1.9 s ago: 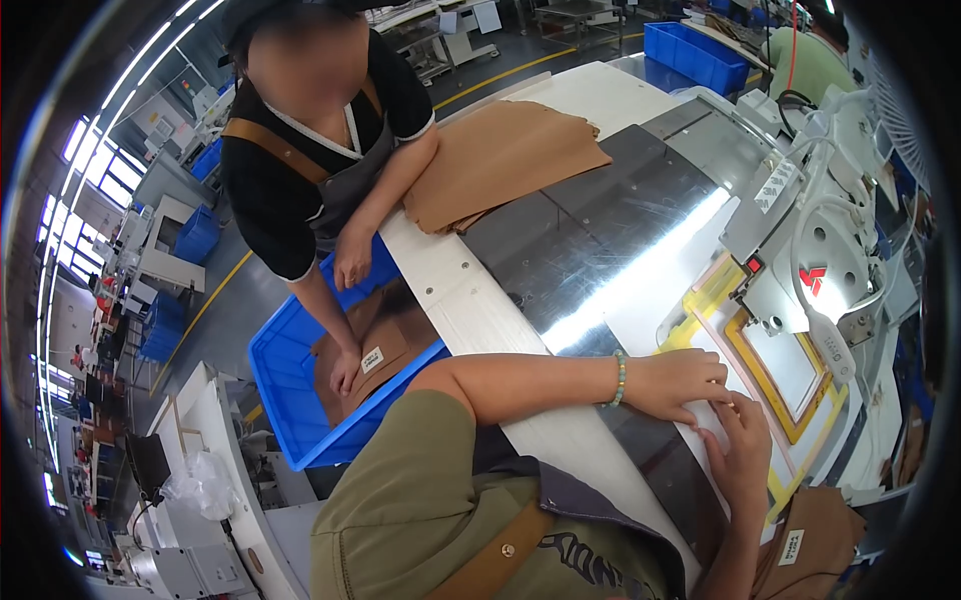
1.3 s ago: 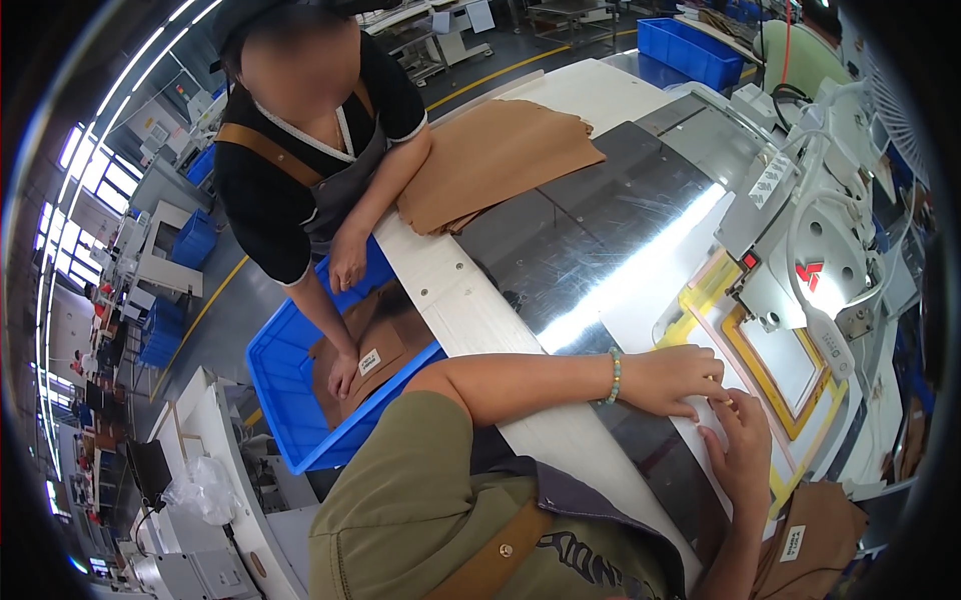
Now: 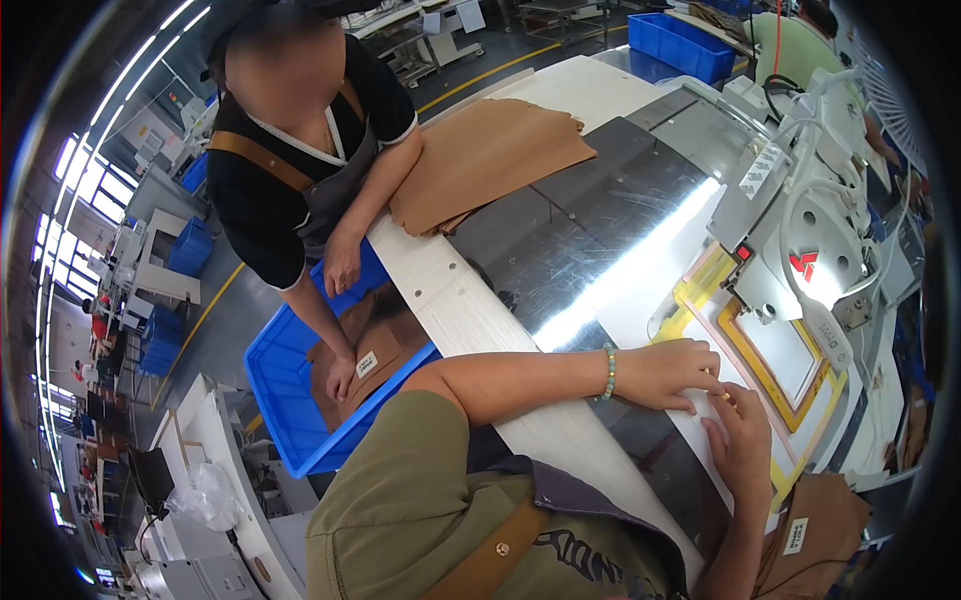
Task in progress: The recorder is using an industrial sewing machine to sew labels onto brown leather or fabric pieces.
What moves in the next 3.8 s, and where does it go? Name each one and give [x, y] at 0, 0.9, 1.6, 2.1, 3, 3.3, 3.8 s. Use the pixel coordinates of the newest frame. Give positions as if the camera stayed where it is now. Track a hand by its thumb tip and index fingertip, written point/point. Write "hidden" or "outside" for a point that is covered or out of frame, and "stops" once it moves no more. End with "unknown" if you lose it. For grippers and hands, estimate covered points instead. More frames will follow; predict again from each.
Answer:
large brown fabric panel: [490, 154] [490, 154] [475, 149] [477, 153] [521, 211] [563, 215] [577, 210]
left hand: [686, 415]/[713, 395] [533, 193]/[540, 180] [524, 136]/[526, 136] [545, 144]/[535, 154] [609, 227]/[607, 222] [652, 225]/[650, 218] [665, 268]/[672, 240]

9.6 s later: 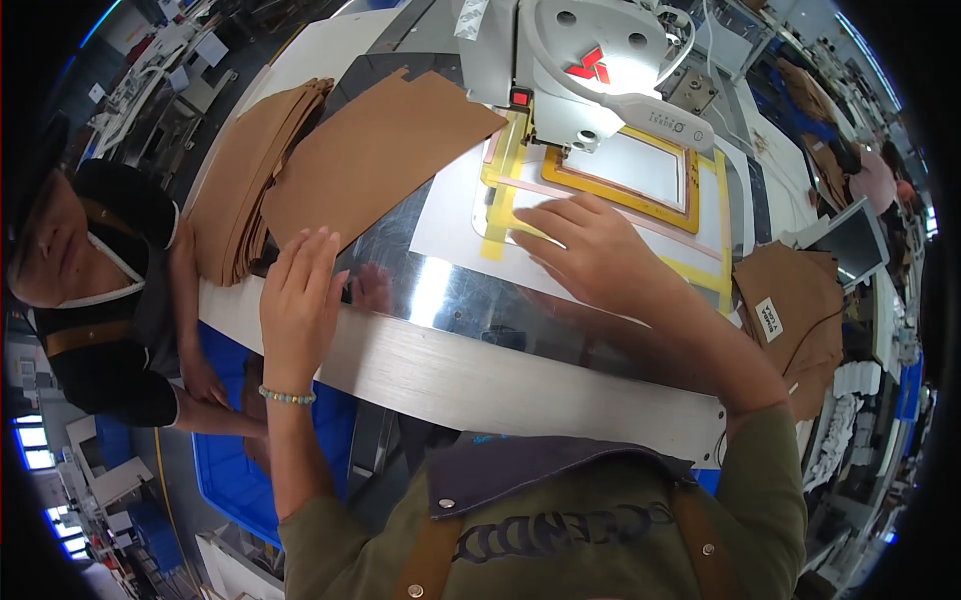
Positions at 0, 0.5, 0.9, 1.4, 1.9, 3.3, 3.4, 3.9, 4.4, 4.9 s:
large brown fabric panel: [375, 154] [374, 154] [405, 160] [497, 163] [628, 168] [618, 173] stops
left hand: [338, 271]/[331, 242] [304, 268]/[307, 243] [286, 252]/[292, 234] [352, 204]/[363, 185] [496, 186]/[512, 170] [495, 209]/[498, 169] [496, 209]/[498, 169] [512, 202]/[507, 161] [493, 183]/[490, 169] [500, 189]/[474, 200]
right hand: [543, 261]/[522, 233] [478, 168]/[475, 162] [512, 208]/[511, 204] [613, 228]/[612, 224] [711, 260]/[712, 245] [706, 277]/[714, 246] [706, 278]/[715, 247] [719, 279]/[726, 247] [721, 276]/[715, 260] [719, 276]/[713, 260]

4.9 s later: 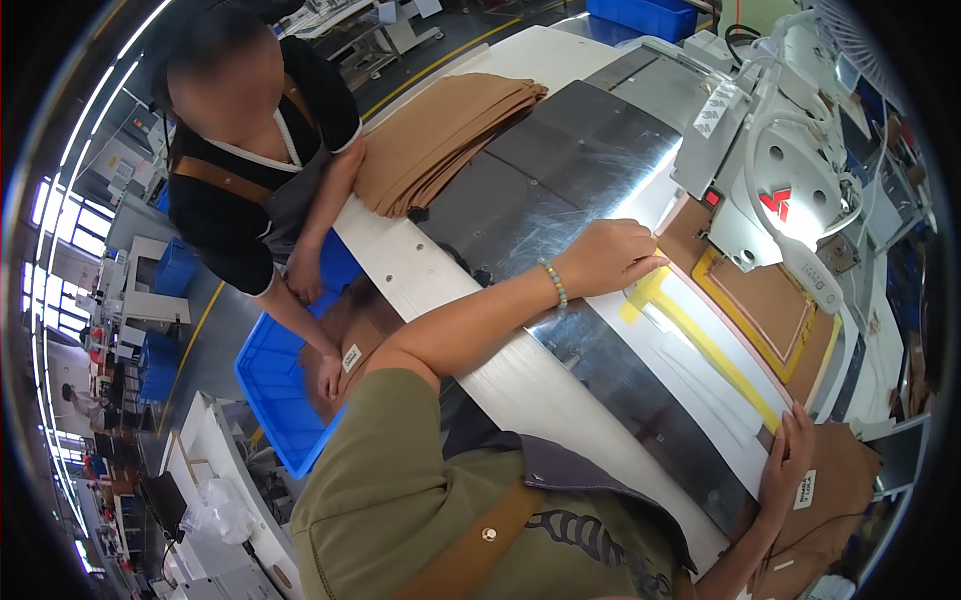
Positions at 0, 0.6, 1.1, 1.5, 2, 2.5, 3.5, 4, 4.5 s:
brown pocket piece with white label: [824, 484] [824, 484] [824, 484] [818, 491] [816, 495] [783, 300] [756, 295] stops
left hand: [660, 265]/[635, 263] [660, 357]/[663, 336] [582, 565]/outside [701, 432]/[730, 421] [684, 405]/[704, 395] [652, 261]/[669, 251] [711, 248]/[727, 240] [697, 235]/[705, 227] [678, 222]/[687, 210]
right hand: [787, 433]/[790, 417] [821, 452]/[827, 432] [758, 448]/[765, 431] [806, 494]/[818, 483] [848, 441]/[855, 431] [789, 293]/[786, 284] [754, 280]/[751, 276] [730, 292]/[711, 270] [727, 294]/[710, 273]

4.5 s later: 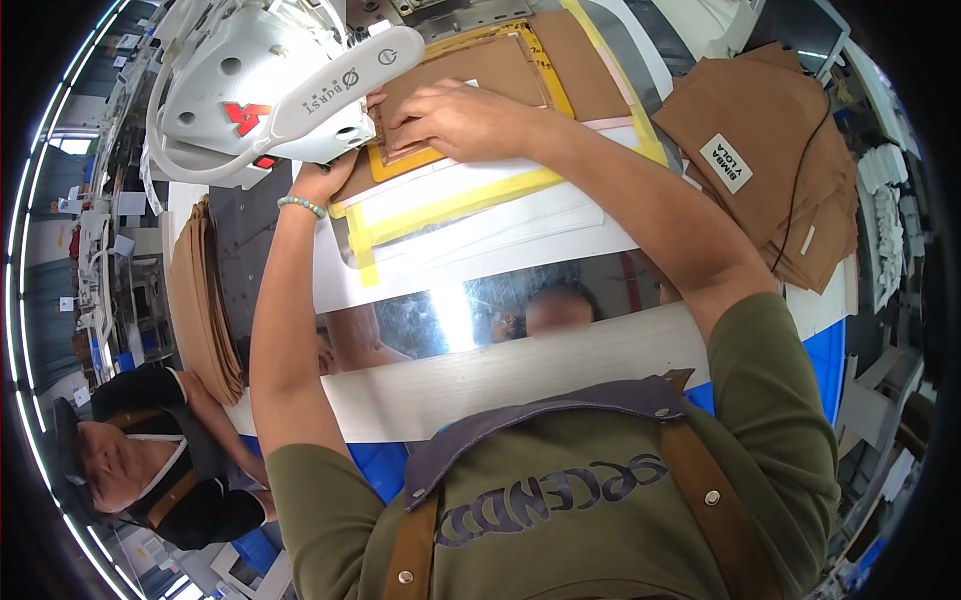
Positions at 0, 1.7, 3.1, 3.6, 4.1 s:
brown pocket piece with white label: [458, 90] [460, 129] [472, 163] [461, 166] [427, 177]
left hand: [358, 139]/[356, 121] [335, 195]/[336, 175] [440, 214]/[447, 168] [444, 206]/[437, 162] [420, 206]/[404, 164]
right hand: [429, 137]/[397, 147] [428, 131]/[404, 132] [573, 145]/[539, 115] [563, 140]/[531, 114] [523, 148]/[502, 125]

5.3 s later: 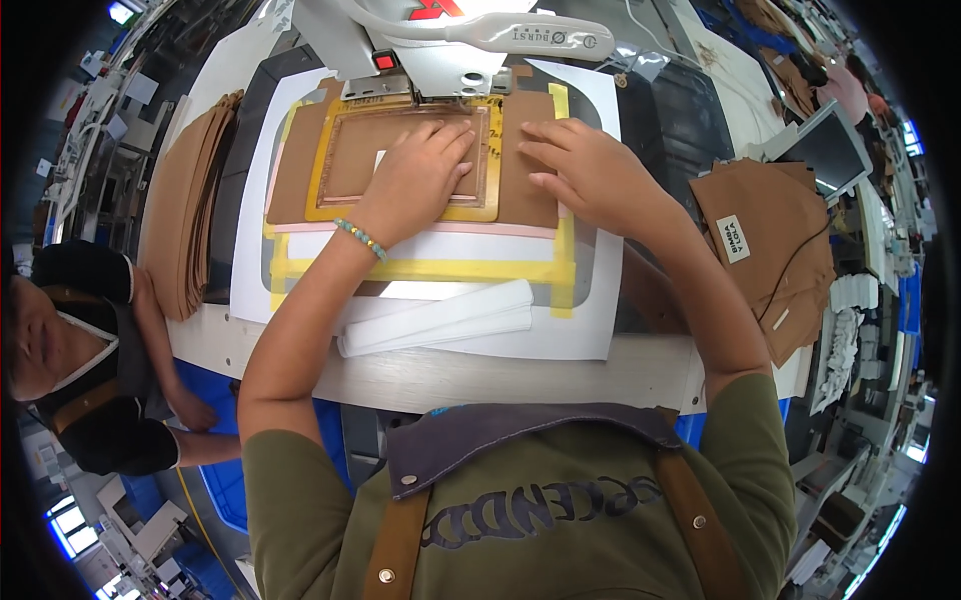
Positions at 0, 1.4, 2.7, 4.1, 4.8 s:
large brown fabric panel: [408, 157] [408, 157] [408, 157] [520, 108] [538, 109]
brown pocket piece with white label: [405, 154] [392, 147] [432, 91] [541, 93] [541, 93]
bunch of white strips: [438, 319] [438, 319] [438, 319] [530, 237] [569, 243]
left hand: [467, 167]/[473, 133] [431, 218]/[453, 177] [418, 128]/[431, 114] [380, 101]/[372, 96] [403, 84]/[400, 87]
right hand: [538, 179]/[531, 150] [511, 186]/[470, 163] [572, 156]/[555, 134] [540, 236]/[541, 204] [552, 217]/[550, 208]

